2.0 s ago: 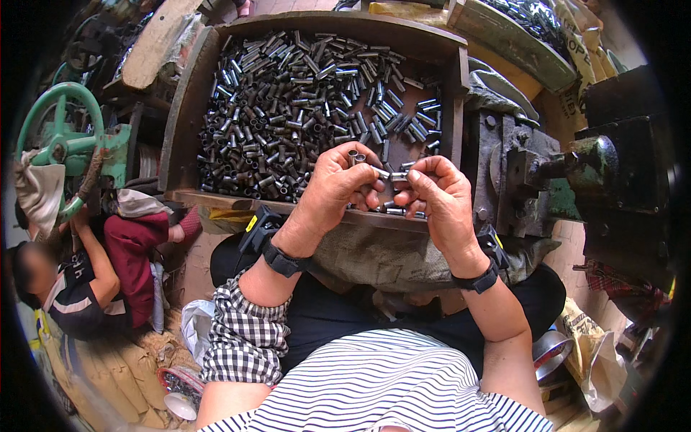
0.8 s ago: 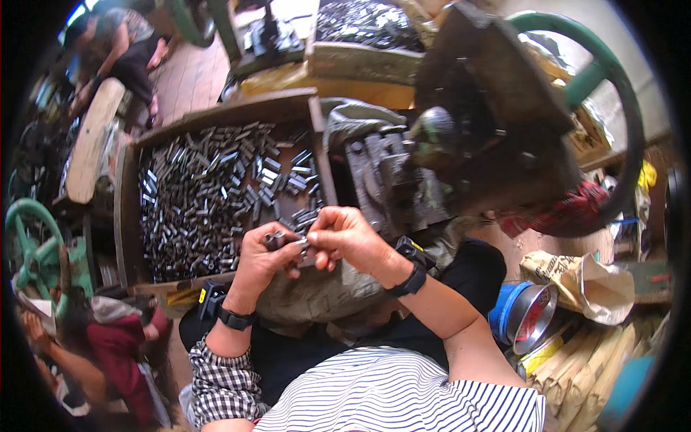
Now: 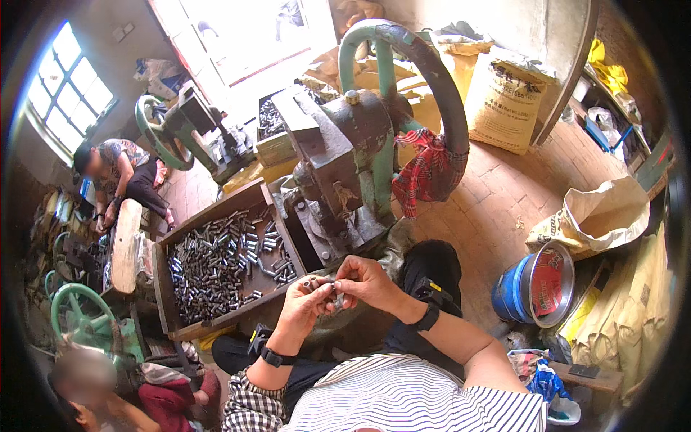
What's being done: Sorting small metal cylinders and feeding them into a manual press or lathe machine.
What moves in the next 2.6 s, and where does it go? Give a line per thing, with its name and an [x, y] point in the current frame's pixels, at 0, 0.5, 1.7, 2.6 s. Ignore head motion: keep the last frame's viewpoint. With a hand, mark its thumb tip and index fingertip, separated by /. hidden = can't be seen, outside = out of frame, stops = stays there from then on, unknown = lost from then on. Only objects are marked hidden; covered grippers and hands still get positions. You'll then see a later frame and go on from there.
green press handwheel with red plaid cloth: [408, 106] [402, 97] [410, 84] [411, 92]
handful of small metal cylinders: [323, 284] [297, 231] [310, 219] [311, 223]
left hand: [326, 287]/[328, 282] [303, 230]/[303, 229] [317, 219]/[318, 219] [312, 223]/[317, 218]
right hand: [337, 283]/[338, 281] [471, 150]/[476, 142] [434, 63]/[442, 54] [434, 75]/[443, 66]

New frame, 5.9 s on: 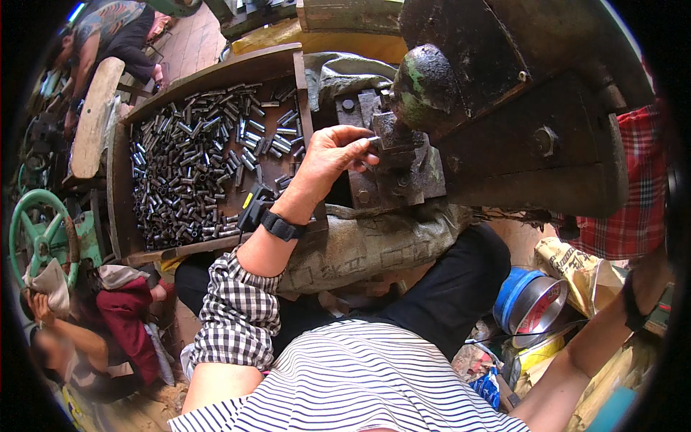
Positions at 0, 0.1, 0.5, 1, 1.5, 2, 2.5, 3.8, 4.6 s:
green press handwheel with red plaid cloth: hidden hidden [620, 136] [639, 128] [621, 72] [621, 72] hidden hidden hidden
handful of small metal cylinders: [373, 141] [373, 141] [364, 140] [269, 196] hidden hidden hidden hidden hidden
left hand: [368, 141]/[371, 135] [370, 140]/[372, 135] [366, 140]/[363, 138] [275, 205]/[273, 189] [270, 189]/[274, 182] [273, 191]/[273, 185] [280, 191]/[271, 189] [291, 186]/[300, 180] [305, 199]/[308, 187]

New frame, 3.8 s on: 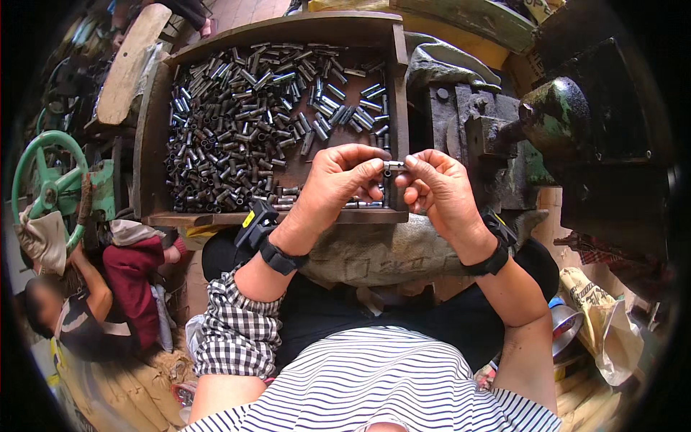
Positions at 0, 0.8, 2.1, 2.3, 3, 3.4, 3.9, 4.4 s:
handful of small metal cylinders: [387, 166] [398, 173] [357, 149] [360, 151] [371, 155] [374, 155] [381, 163] [371, 156]
few shiny metal sleeves: hidden hidden [363, 108] [398, 150] [397, 164] [398, 163] [401, 166] [390, 150]
left hand: [378, 164]/[385, 159] [392, 182]/[398, 169] [352, 167]/[357, 156] [355, 163]/[360, 159] [374, 156]/[380, 154] [378, 158]/[386, 154] [392, 169]/[392, 163] [373, 159]/[377, 131]
right hand: [414, 157]/[411, 164] [420, 160]/[420, 168] [373, 119]/[374, 109] [401, 159]/[409, 148] [409, 160]/[405, 163] [412, 157]/[408, 159] [414, 157]/[416, 158] [396, 142]/[393, 141]

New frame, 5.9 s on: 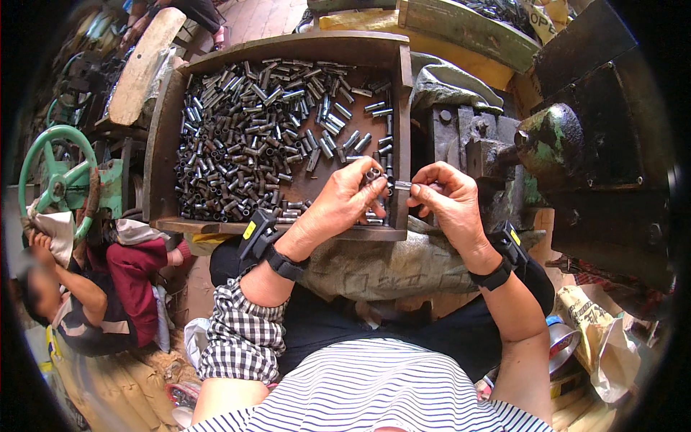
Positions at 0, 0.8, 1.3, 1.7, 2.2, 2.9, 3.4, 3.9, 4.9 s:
handful of small metal cylinders: [377, 178] [375, 176] [375, 181] [373, 187] [373, 173] [436, 144] [457, 157] [472, 160] [468, 160]
left hand: [388, 186]/[380, 181] [382, 177]/[386, 176] [383, 181]/[384, 183] [390, 191]/[387, 189] [376, 174]/[378, 169] [443, 150]/[439, 147] [461, 159]/[456, 160] [482, 169]/[479, 170] [476, 168]/[478, 163]
right hand: [415, 188]/[414, 183] [420, 181]/[421, 177] [413, 183]/[415, 180] [410, 189]/[411, 179] [455, 290]/[468, 265] [651, 281]/[662, 267] unknown

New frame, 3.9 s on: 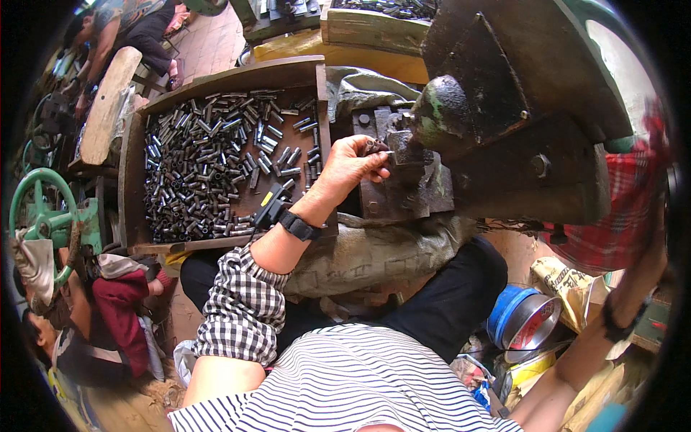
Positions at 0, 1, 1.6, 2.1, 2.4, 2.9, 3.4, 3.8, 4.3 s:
green press handwheel with red plaid cloth: [632, 140] [633, 159] [630, 159] [635, 166] [634, 168] [633, 169] hidden hidden hidden
left hand: [385, 155]/[384, 155] [379, 156]/[382, 150] [386, 156]/[383, 151] [373, 153]/[378, 146] [381, 154]/[385, 146] [387, 154]/[384, 149] [281, 184]/[281, 177] [278, 200]/[276, 192] [307, 204]/[301, 194]
right hand: [651, 190]/[658, 156] [668, 203]/[662, 163] [598, 250]/[607, 230] [666, 222]/[659, 171] unknown

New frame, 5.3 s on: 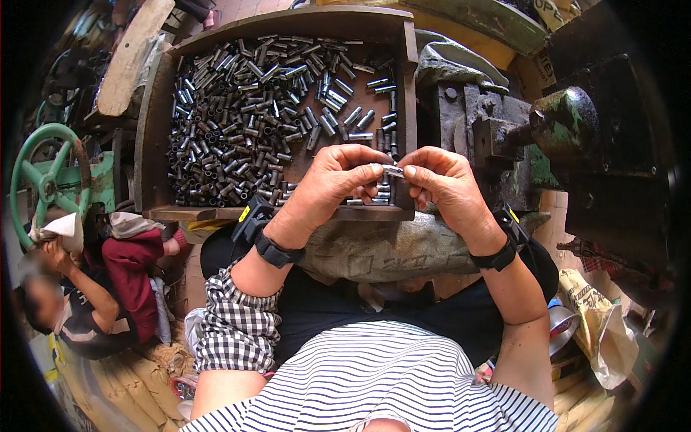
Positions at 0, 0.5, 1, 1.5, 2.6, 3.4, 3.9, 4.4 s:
handful of small metal cylinders: [389, 170] [389, 170] [388, 168] [388, 171] [321, 151] [323, 154] [334, 159] [339, 160]
few shiny metal sleeves: hidden hidden hidden hidden hidden [377, 158] [362, 163] [362, 164]
left hand: [379, 169]/[386, 161] [378, 163]/[386, 161] [376, 160]/[383, 161] [383, 161]/[385, 168] [329, 156]/[330, 146] [330, 161]/[321, 154] [347, 166]/[350, 162] [346, 165]/[352, 163]
right hand: [410, 169]/[403, 167] [412, 169]/[406, 168] [409, 167]/[406, 165] [410, 170]/[412, 162] [372, 122]/[364, 113] [379, 170]/[379, 155] [373, 158]/[374, 154] [378, 157]/[378, 156]

